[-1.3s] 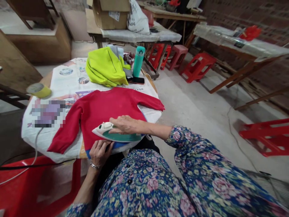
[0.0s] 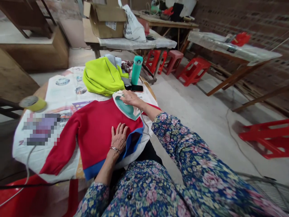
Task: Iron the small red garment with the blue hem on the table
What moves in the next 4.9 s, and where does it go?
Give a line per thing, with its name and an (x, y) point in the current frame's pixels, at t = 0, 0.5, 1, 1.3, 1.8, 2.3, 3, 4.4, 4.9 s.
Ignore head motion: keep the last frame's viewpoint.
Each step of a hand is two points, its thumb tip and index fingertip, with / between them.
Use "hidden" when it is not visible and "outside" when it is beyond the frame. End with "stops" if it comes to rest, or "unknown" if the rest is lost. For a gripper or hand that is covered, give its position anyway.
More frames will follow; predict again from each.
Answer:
green and white iron: (126, 105) (140, 125) (115, 135) (106, 131) (107, 131) (108, 117) (91, 119) (114, 145) (127, 145)
left hand: (126, 134)/(127, 127) (133, 143)/(126, 134) (108, 143)/(107, 146) (105, 132)/(107, 134) (109, 121)/(104, 126) (111, 110)/(106, 114) (91, 111)/(90, 115) (120, 141)/(114, 140) (135, 143)/(134, 140)
right hand: (120, 98)/(121, 96) (134, 120)/(132, 114) (109, 129)/(106, 119) (100, 121)/(98, 116) (115, 122)/(109, 118) (119, 119)/(118, 114) (118, 119)/(117, 116) (120, 115)/(116, 114) (121, 113)/(116, 114)

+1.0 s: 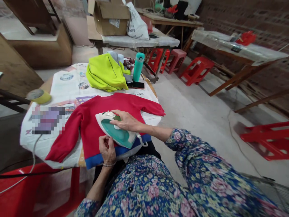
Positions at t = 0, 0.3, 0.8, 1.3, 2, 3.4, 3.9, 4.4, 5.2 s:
green and white iron: (116, 128) (107, 125) (108, 124) (109, 111) (93, 112) (115, 136) (127, 137) (97, 148) (98, 110)
left hand: (108, 136)/(107, 139) (106, 124)/(108, 127) (110, 115)/(105, 119) (112, 105)/(108, 109) (93, 105)/(92, 109) (120, 133)/(115, 132) (134, 135)/(133, 133) (100, 145)/(95, 151) (98, 102)/(97, 105)
right hand: (110, 122)/(107, 113) (101, 114)/(99, 110) (116, 117)/(110, 113) (120, 115)/(119, 109) (119, 115)/(118, 112) (121, 111)/(117, 110) (122, 109)/(117, 109) (121, 111)/(118, 110) (117, 113)/(117, 109)

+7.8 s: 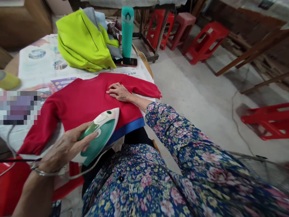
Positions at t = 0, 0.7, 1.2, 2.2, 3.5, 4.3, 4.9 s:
green and white iron: (98, 135) (117, 135) (75, 139) (91, 94) (100, 127) (106, 123) (110, 120)
left hand: (101, 133)/(100, 130) (120, 136)/(124, 131) (75, 134)/(70, 142) (92, 86)/(89, 91) (104, 118)/(100, 119) (109, 116)/(103, 115) (112, 111)/(106, 113)
right hand: (109, 94)/(105, 94) (111, 96)/(106, 94) (110, 95)/(105, 94) (110, 97)/(108, 97) (110, 96)/(106, 95) (124, 83)/(127, 77) (131, 74)/(129, 74)

